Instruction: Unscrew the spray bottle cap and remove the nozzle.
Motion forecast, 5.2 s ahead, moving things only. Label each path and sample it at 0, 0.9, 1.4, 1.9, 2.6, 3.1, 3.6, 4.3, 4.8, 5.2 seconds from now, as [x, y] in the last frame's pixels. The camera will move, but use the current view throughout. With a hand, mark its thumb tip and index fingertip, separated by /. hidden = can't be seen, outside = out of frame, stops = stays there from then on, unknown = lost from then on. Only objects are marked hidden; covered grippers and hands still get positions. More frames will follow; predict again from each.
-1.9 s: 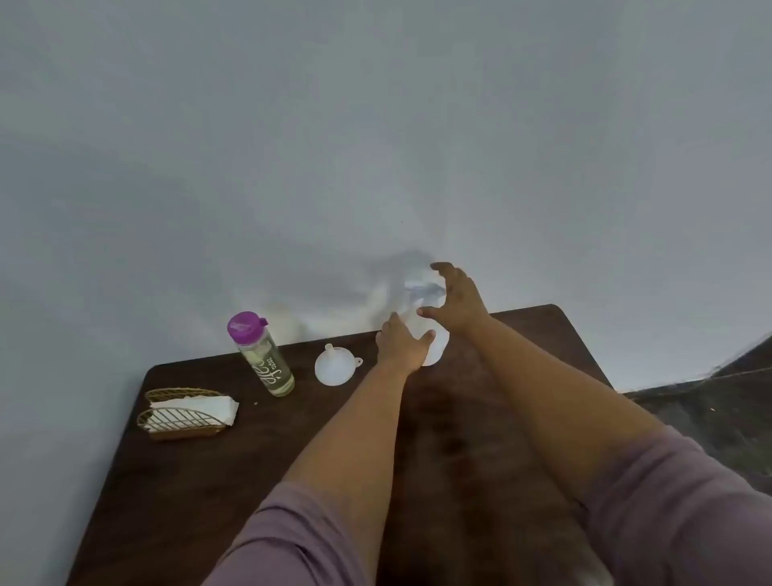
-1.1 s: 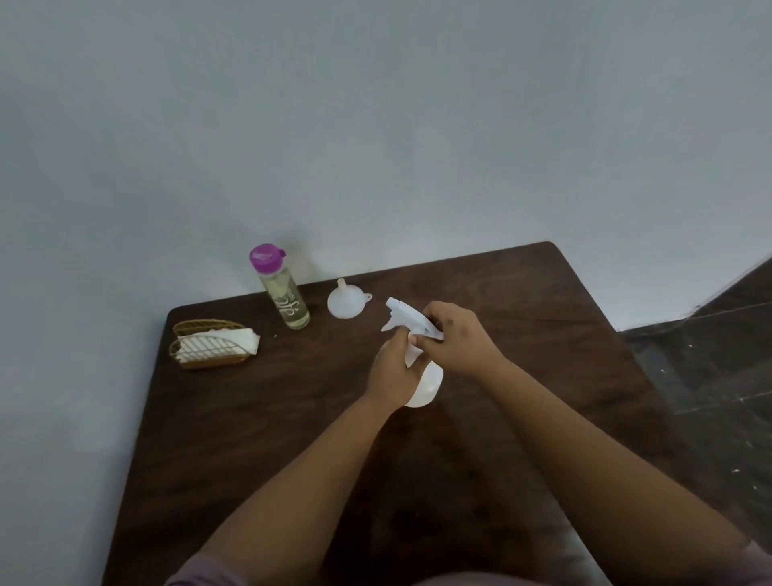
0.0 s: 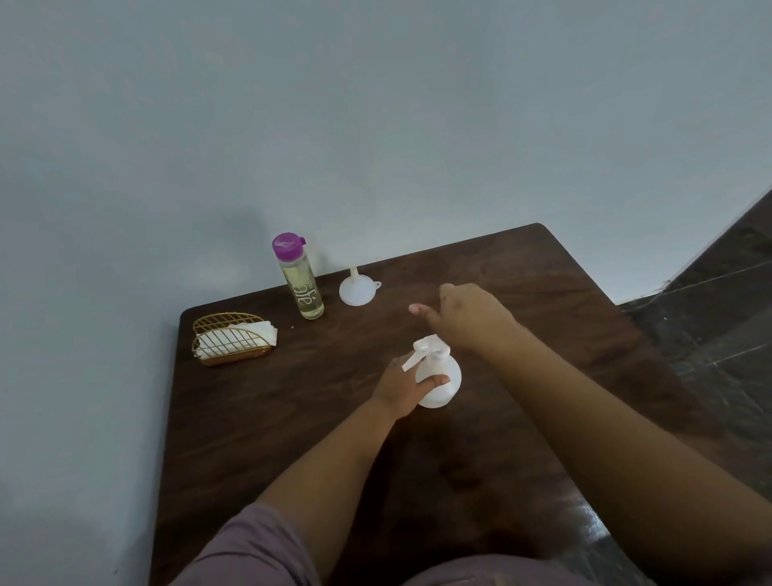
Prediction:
white trigger spray nozzle with tube: [428, 350] [440, 353] [454, 326] [414, 336] [484, 226] [586, 264] [613, 294] [578, 408] [558, 418] [559, 417]
left hand: [451, 376]/[429, 353] [446, 376]/[427, 348] [448, 375]/[429, 347] [446, 378]/[421, 354] [443, 381]/[425, 349] [444, 380]/[419, 351] [445, 339]/[384, 321] [556, 406]/[548, 393] [541, 426]/[534, 405] [538, 435]/[529, 406]
right hand: [410, 312]/[439, 325] [444, 349]/[435, 342] [429, 330]/[462, 347] [423, 353]/[416, 319] [503, 237]/[509, 239] [589, 280]/[577, 270] [621, 306]/[605, 295] [552, 421]/[536, 410] [546, 430]/[526, 428] [550, 427]/[530, 435]

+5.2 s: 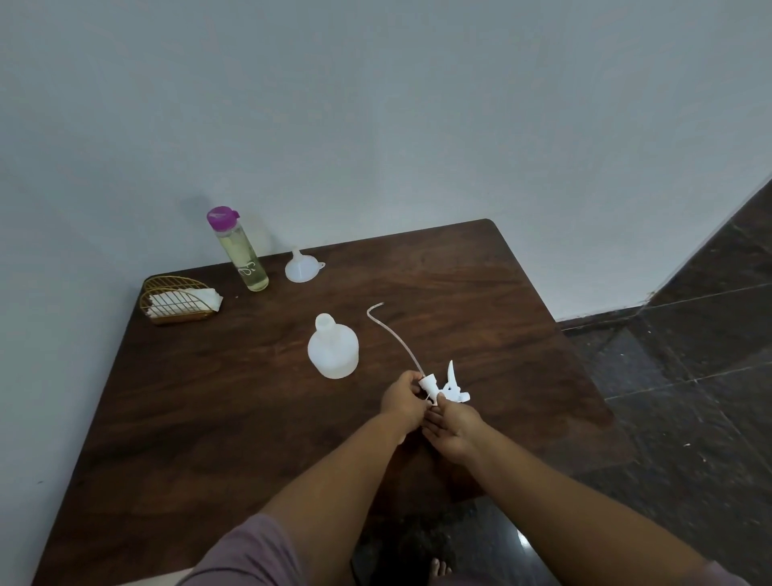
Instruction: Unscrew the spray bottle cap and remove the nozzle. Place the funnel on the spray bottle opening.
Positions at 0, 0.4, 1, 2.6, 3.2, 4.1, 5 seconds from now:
white trigger spray nozzle with tube: [446, 389] [447, 389] [428, 395] stops
white plastic funnel: [303, 268] [303, 268] [303, 268] [299, 266] [293, 260] [311, 272] [315, 290]
left hand: [426, 404]/[425, 379] [414, 384]/[408, 366] [314, 331]/[314, 330] [289, 271]/[282, 268] [277, 266]/[281, 264] [291, 280]/[293, 264] [293, 291]/[297, 284]
right hand: [435, 397]/[421, 405] [418, 390]/[420, 390] [357, 333]/[351, 335] [323, 260]/[330, 262] [311, 255]/[306, 258] [332, 246]/[330, 269] [340, 281]/[335, 274]

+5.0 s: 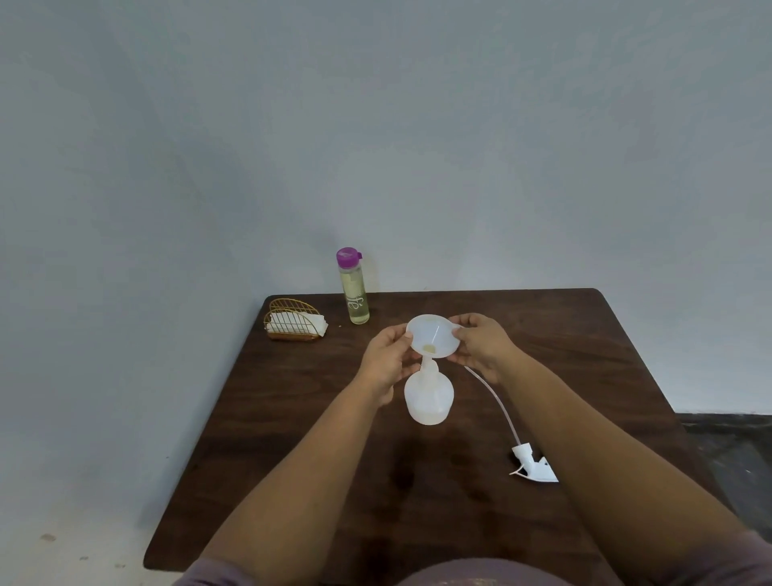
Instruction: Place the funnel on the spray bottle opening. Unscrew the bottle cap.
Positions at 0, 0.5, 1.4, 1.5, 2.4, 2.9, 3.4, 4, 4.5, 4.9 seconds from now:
white plastic funnel: [432, 337] [431, 345] [431, 353] stops
clear printed bottle of yellowish liquid: [355, 295] [355, 295] [355, 295] [355, 295] [355, 295] [355, 295] [355, 295] [354, 296] [350, 320] [355, 407]
purple bottle cap: [349, 256] [349, 256] [349, 256] [349, 256] [349, 256] [349, 256] [349, 256] [347, 256] [343, 277] [343, 361]
left hand: [412, 335]/[414, 328] [410, 347]/[413, 341] [413, 357]/[413, 341] [414, 355]/[410, 341] [411, 354]/[403, 342] [381, 334]/[374, 324] [332, 291]/[326, 284] [353, 264]/[343, 254] [349, 285]/[338, 269] [351, 374]/[336, 349]
right hand: [454, 333]/[449, 325] [455, 339]/[451, 333] [457, 346]/[448, 343] [456, 345]/[449, 343] [459, 349]/[455, 342] [460, 332]/[476, 322] [384, 280]/[390, 258] [353, 267]/[348, 248] [347, 288]/[342, 268] [344, 380]/[339, 344]

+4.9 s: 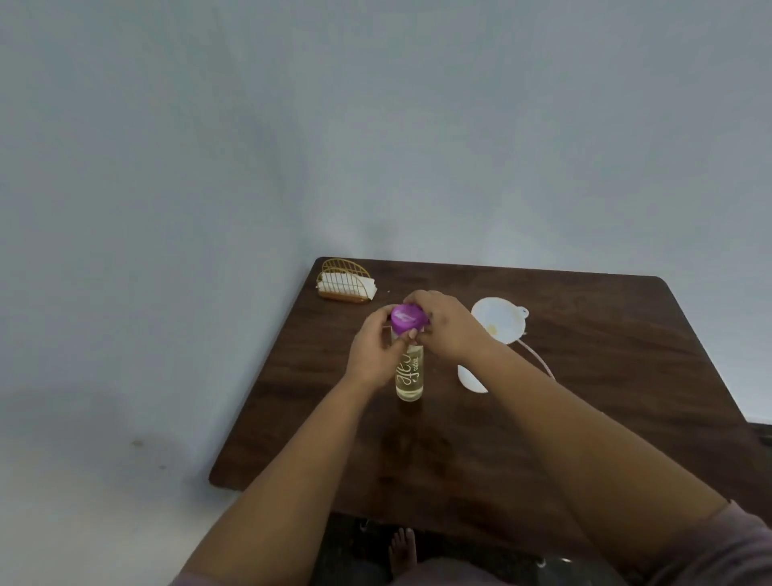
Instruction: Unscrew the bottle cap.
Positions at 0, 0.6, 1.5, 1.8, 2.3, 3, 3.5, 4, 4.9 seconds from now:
clear printed bottle of yellowish liquid: [410, 367] [398, 392] [400, 395] stops
purple bottle cap: [409, 319] [396, 350] [384, 347] [393, 347] [390, 352] [392, 357] [390, 345] [398, 362] [381, 356]
left hand: [417, 332]/[401, 308] [410, 381]/[388, 336] [398, 384]/[406, 355] [408, 384]/[411, 355] [397, 371]/[411, 360] [410, 386]/[414, 363] [400, 390]/[409, 360] [406, 389]/[412, 360] [403, 388]/[403, 357]
right hand: [409, 337]/[405, 302] [405, 366]/[400, 324] [373, 334]/[401, 345] [380, 336]/[409, 348] [367, 355]/[399, 345] [409, 378]/[385, 342] [377, 358]/[399, 352] [365, 333]/[392, 334] [366, 378]/[359, 359]

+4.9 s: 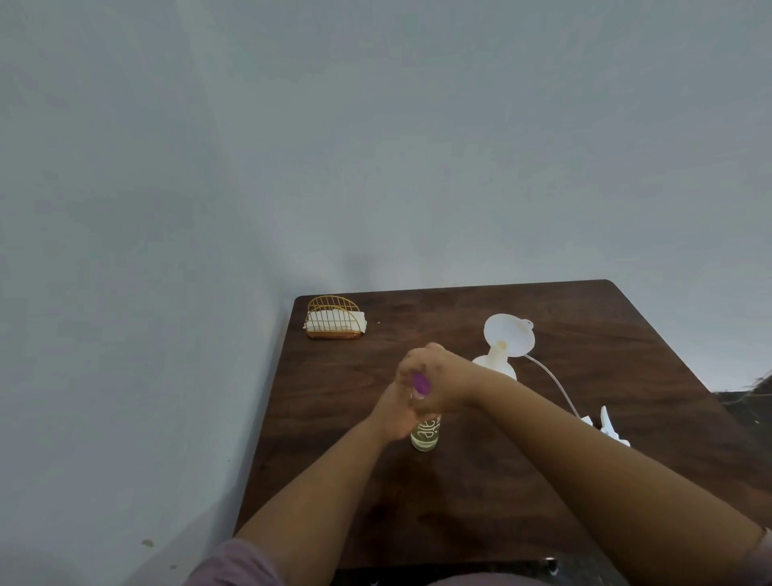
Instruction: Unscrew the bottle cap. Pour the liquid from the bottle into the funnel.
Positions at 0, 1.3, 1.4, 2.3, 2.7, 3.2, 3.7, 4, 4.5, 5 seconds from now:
clear printed bottle of yellowish liquid: [425, 426] [424, 422] [425, 423] [425, 425] [425, 416] [427, 403] [427, 404] [430, 407] [510, 416] [598, 361]
purple bottle cap: [421, 382] [422, 379] [420, 373] [422, 378] [438, 371] [549, 420] [581, 463] stops
left hand: [434, 412]/[424, 382] [446, 409]/[438, 380] [447, 407]/[440, 383] [443, 413]/[432, 372] [450, 409]/[434, 377] [445, 410]/[422, 369] [442, 429]/[422, 390] [451, 419]/[432, 387] [514, 424]/[496, 392] [499, 354]/[485, 342]
right hand: [410, 407]/[399, 389] [435, 398]/[407, 374] [416, 383]/[399, 357] [410, 390]/[417, 362] [430, 394]/[425, 358] [525, 423]/[559, 406] [551, 464]/[589, 450] [513, 439]/[538, 415] [480, 407]/[499, 375] [569, 360]/[580, 336]

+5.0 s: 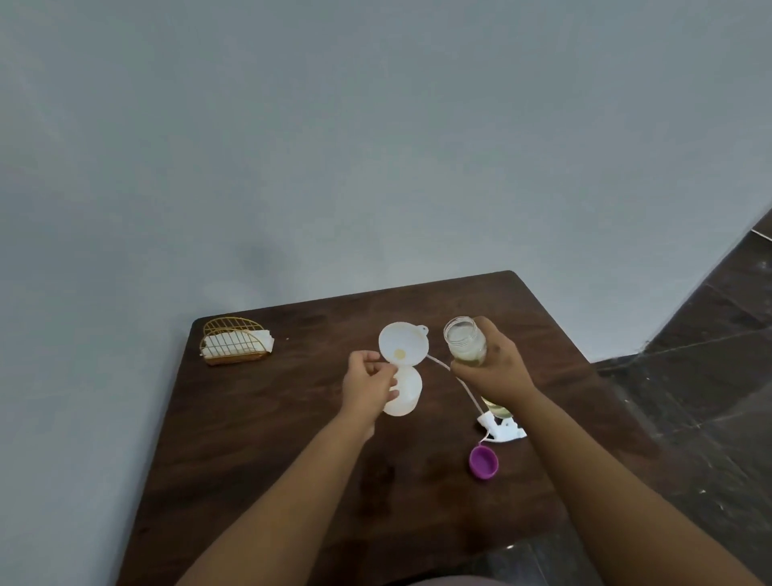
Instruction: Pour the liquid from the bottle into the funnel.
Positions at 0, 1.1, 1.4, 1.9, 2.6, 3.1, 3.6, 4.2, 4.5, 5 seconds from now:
clear printed bottle of yellowish liquid: [479, 364] [458, 314] [455, 312] stops
left hand: [391, 366]/[379, 355] [383, 351]/[377, 338] stops
right hand: [454, 366]/[462, 340] [436, 336]/[427, 308] [431, 334]/[423, 309] stops

